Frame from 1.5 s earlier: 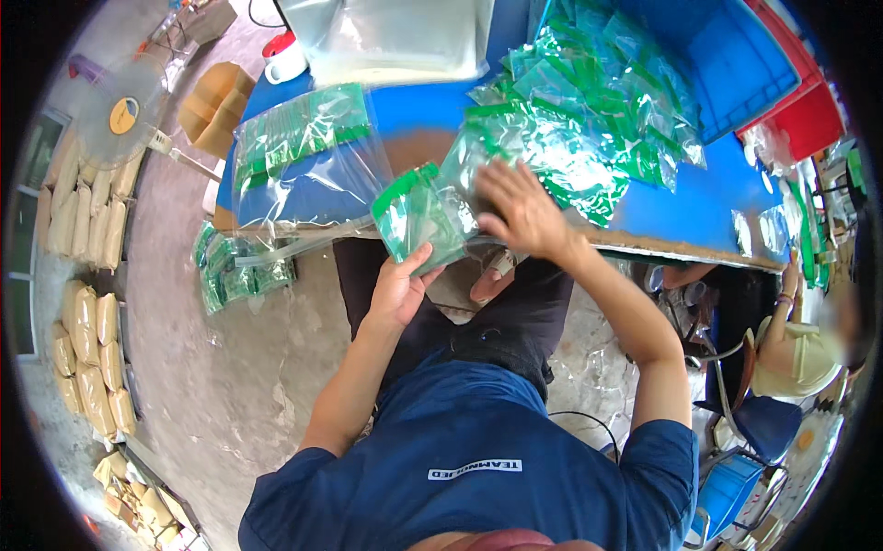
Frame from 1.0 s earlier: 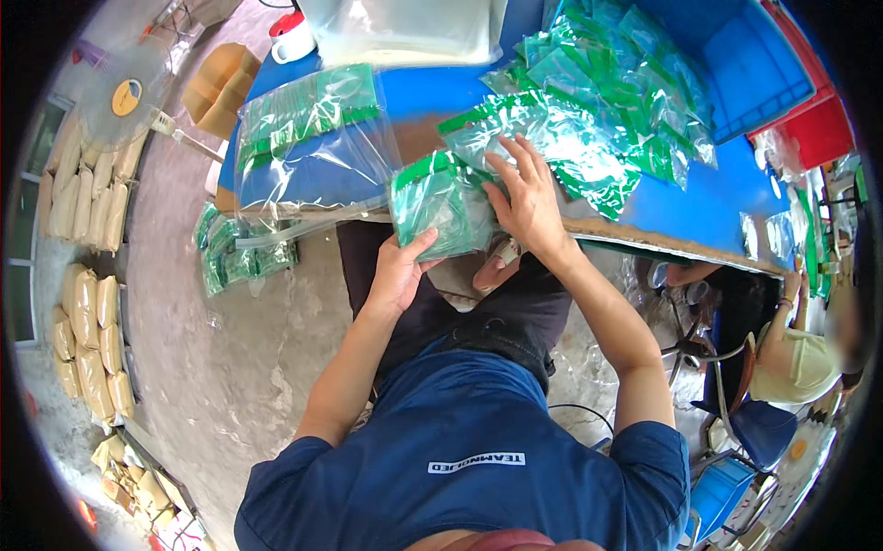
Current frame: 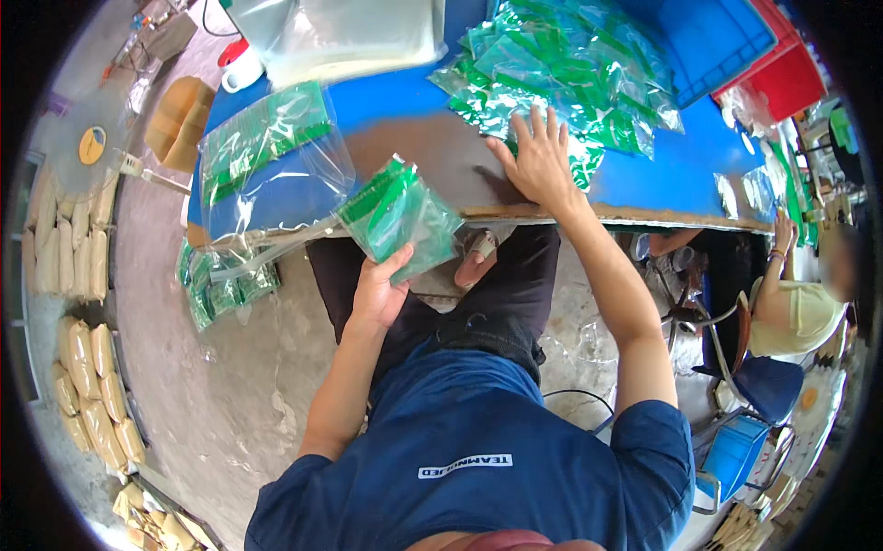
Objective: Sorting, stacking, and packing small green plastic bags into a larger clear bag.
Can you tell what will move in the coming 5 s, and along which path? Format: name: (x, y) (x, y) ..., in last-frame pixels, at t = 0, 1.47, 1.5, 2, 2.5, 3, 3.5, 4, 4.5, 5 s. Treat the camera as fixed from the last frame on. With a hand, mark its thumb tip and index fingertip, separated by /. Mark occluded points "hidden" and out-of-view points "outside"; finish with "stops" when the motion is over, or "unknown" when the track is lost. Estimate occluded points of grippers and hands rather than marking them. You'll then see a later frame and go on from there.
stack of small green plastic bags: (399, 220) (349, 263) (356, 257) (368, 239) (397, 244) (401, 242) (401, 229) (407, 221) (393, 240) (397, 229)
left hand: (405, 247)/(406, 227) (357, 292)/(364, 252) (363, 287)/(373, 246) (378, 272)/(373, 239) (396, 278)/(399, 248) (395, 274)/(401, 247) (393, 260)/(396, 236) (411, 256)/(419, 229) (395, 267)/(396, 242) (382, 240)/(403, 224)
right hand: (484, 153)/(502, 126) (421, 212)/(426, 195) (433, 200)/(434, 188) (431, 193)/(445, 168) (479, 173)/(498, 145) (477, 164)/(498, 134) (506, 159)/(513, 133) (502, 178)/(495, 192) (511, 197)/(513, 182) (434, 278)/(427, 253)

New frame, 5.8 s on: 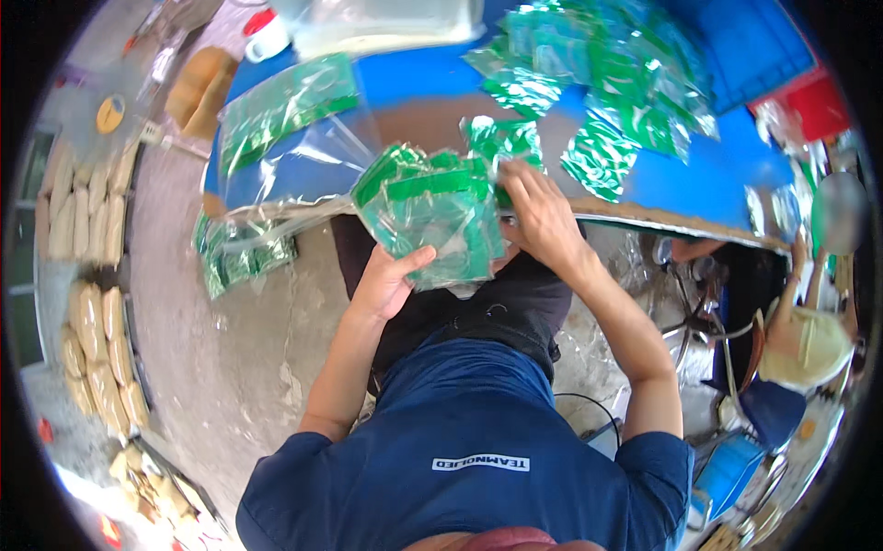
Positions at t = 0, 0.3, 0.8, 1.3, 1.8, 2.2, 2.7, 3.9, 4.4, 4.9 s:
stack of small green plastic bags: (432, 218) (427, 209) (437, 237) (429, 199) (444, 211) (478, 195) (431, 223) (447, 202) (407, 218) (418, 212)
left hand: (432, 252)/(426, 216) (418, 245)/(427, 216) (433, 275)/(431, 225) (414, 247)/(418, 214) (418, 252)/(433, 223) (458, 228)/(484, 208) (415, 259)/(424, 233) (436, 242)/(448, 218) (395, 259)/(403, 231) (414, 248)/(422, 216)
right hand: (495, 212)/(509, 170) (500, 201)/(485, 198) (553, 220)/(545, 200) (626, 110)/(633, 109) (618, 107)/(617, 87) (615, 157)/(607, 153) (566, 163)/(588, 135) (528, 190)/(517, 175) (486, 88)/(485, 64) (487, 212)/(487, 174)

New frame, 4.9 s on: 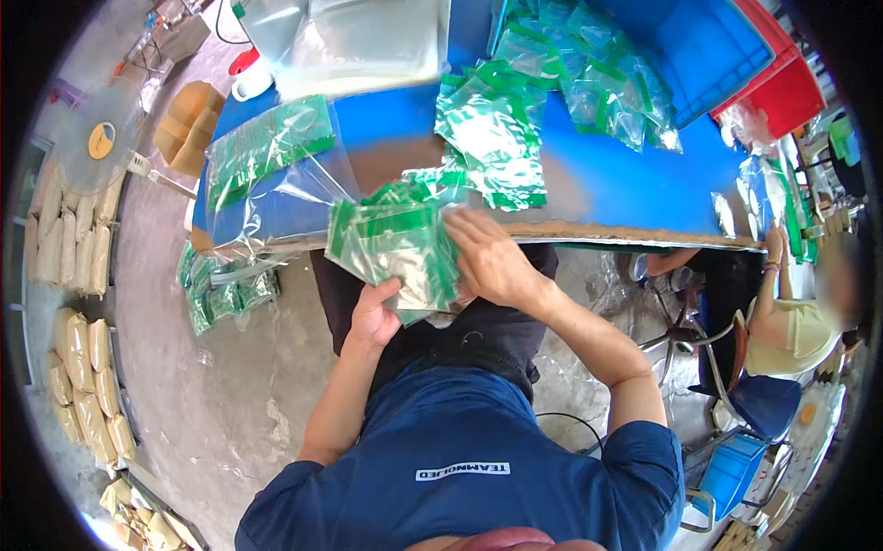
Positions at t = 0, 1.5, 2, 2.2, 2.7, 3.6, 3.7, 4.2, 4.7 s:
stack of small green plastic bags: (396, 248) (364, 259) (366, 258) (372, 256) (407, 131) (438, 160) (439, 158) (459, 157) (450, 160)
left hand: (393, 282)/(400, 252) (353, 295)/(360, 265) (343, 309)/(368, 267) (350, 306)/(371, 268) (409, 189)/(402, 145) (427, 171)/(397, 126) (417, 161)/(400, 127) (429, 134)/(429, 136) (455, 208)/(420, 136)
right hand: (460, 245)/(457, 210) (445, 223)/(456, 167) (446, 145)/(466, 111) (438, 148)/(455, 120) (459, 190)/(473, 101) (441, 210)/(466, 137) (442, 206)/(465, 140) (448, 211)/(463, 143) (445, 211)/(470, 135)

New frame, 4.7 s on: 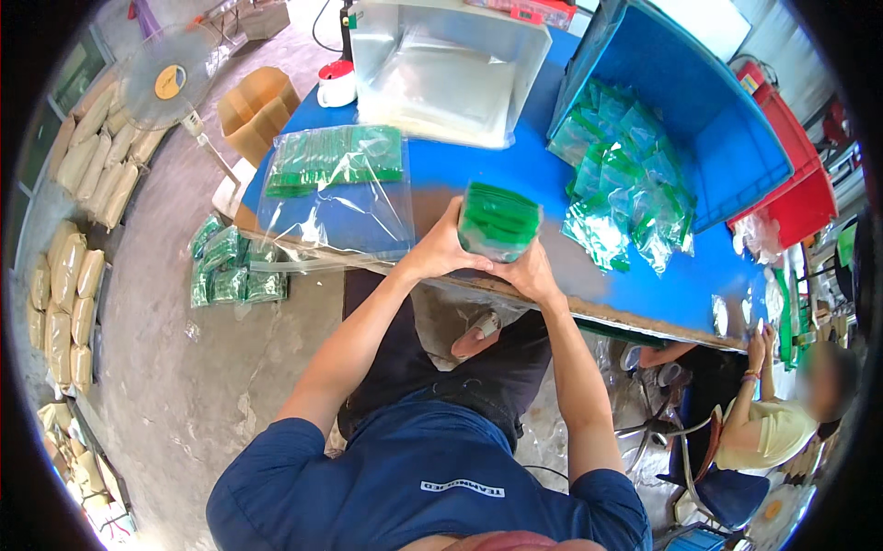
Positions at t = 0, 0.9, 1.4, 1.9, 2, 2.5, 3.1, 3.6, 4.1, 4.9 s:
stack of small green plastic bags: (498, 222) (462, 270) (486, 266) (468, 300) (466, 287) (517, 271) (512, 223) (492, 226) (436, 204) (424, 182)
large clear bag with green bags inside: (337, 193) (337, 193) (337, 193) (337, 193) (337, 193) (346, 187) (403, 222) (433, 222) stops
left hand: (493, 265)/(479, 193) (455, 301)/(485, 227) (452, 258)/(450, 215) (438, 273)/(449, 250) (424, 255)/(434, 234) (300, 227)/(303, 218) (443, 247)/(441, 239) (471, 236)/(468, 232) (407, 174)/(390, 152) (359, 169)/(367, 156)
right hand: (482, 265)/(520, 204) (510, 271)/(451, 279) (487, 293)/(529, 237) (463, 310)/(494, 258) (478, 300)/(492, 257) (534, 266)/(491, 250) (534, 242)/(518, 222) (496, 224)/(501, 217) (433, 196)/(430, 196) (447, 183)/(449, 197)

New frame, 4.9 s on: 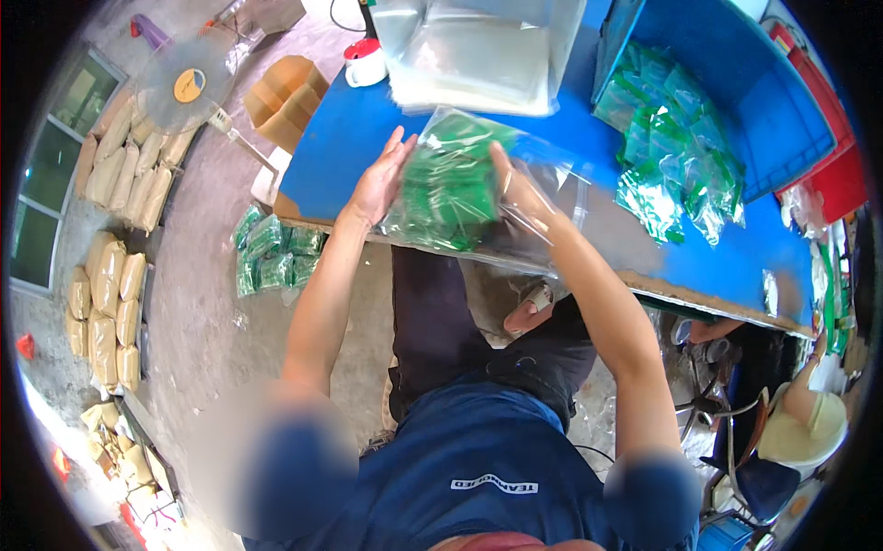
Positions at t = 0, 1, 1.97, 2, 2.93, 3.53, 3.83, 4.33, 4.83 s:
stack of small green plastic bags: (466, 154) (493, 155) (526, 156) (526, 156) (502, 154) (438, 127) (431, 130) stops
large clear bag with green bags inside: (476, 190) (486, 218) (502, 222) (502, 222) (476, 215) (410, 170) (399, 176) stops
stack of small green plastic bags: hidden hidden hidden hidden hidden (718, 183) (547, 230) (539, 253) (518, 274)
left hand: (396, 146)/(403, 132) (432, 216)/(436, 139) (504, 221)/(519, 169) (502, 222)/(520, 170) (464, 227)/(492, 178) (419, 191)/(436, 160) (552, 249)/(563, 244) (545, 278)/(543, 259) (519, 299)/(517, 279)
right hand: (491, 153)/(493, 168) (514, 203)/(519, 196) (666, 455)/(670, 512) (682, 476)/(692, 547) (691, 186)/(685, 172) (733, 207)/(728, 205) (585, 241)/(576, 242) (583, 271)/(581, 250) (604, 180)/(625, 154)

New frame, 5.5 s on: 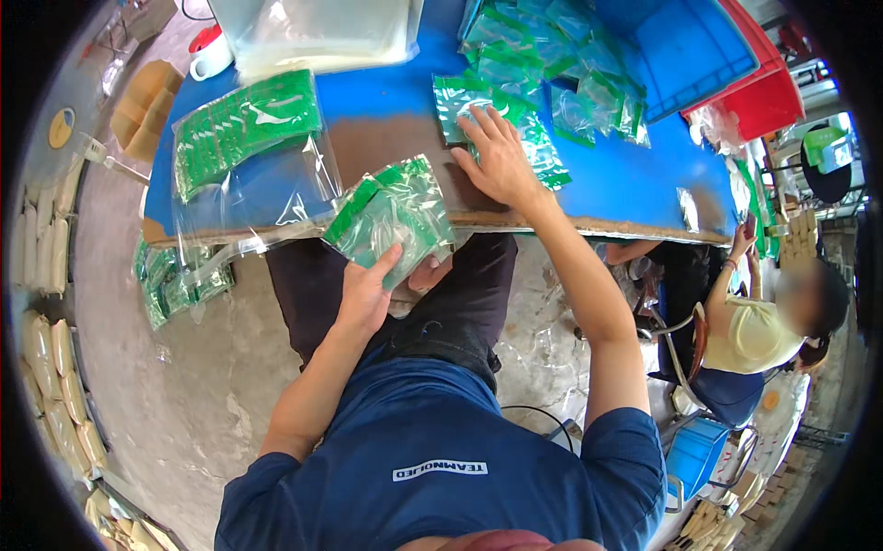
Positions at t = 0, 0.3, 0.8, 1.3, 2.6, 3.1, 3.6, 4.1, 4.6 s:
stack of small green plastic bags: (392, 220) (364, 219) (379, 229) (354, 244) (384, 212) (388, 241) (369, 227) (389, 229) (357, 221)
left hand: (397, 249)/(391, 228) (367, 261)/(354, 228) (389, 259)/(384, 235) (369, 273)/(366, 241) (374, 244)/(373, 214) (375, 266)/(377, 241) (371, 262)/(370, 234) (397, 263)/(394, 235) (355, 278)/(353, 241)
right hand: (460, 154)/(460, 125) (442, 191)/(448, 152) (444, 205)/(431, 183) (449, 213)/(451, 198) (441, 187)/(438, 177) (522, 152)/(525, 134) (443, 247)/(446, 206) (441, 229)/(441, 207) (430, 211)/(426, 215)

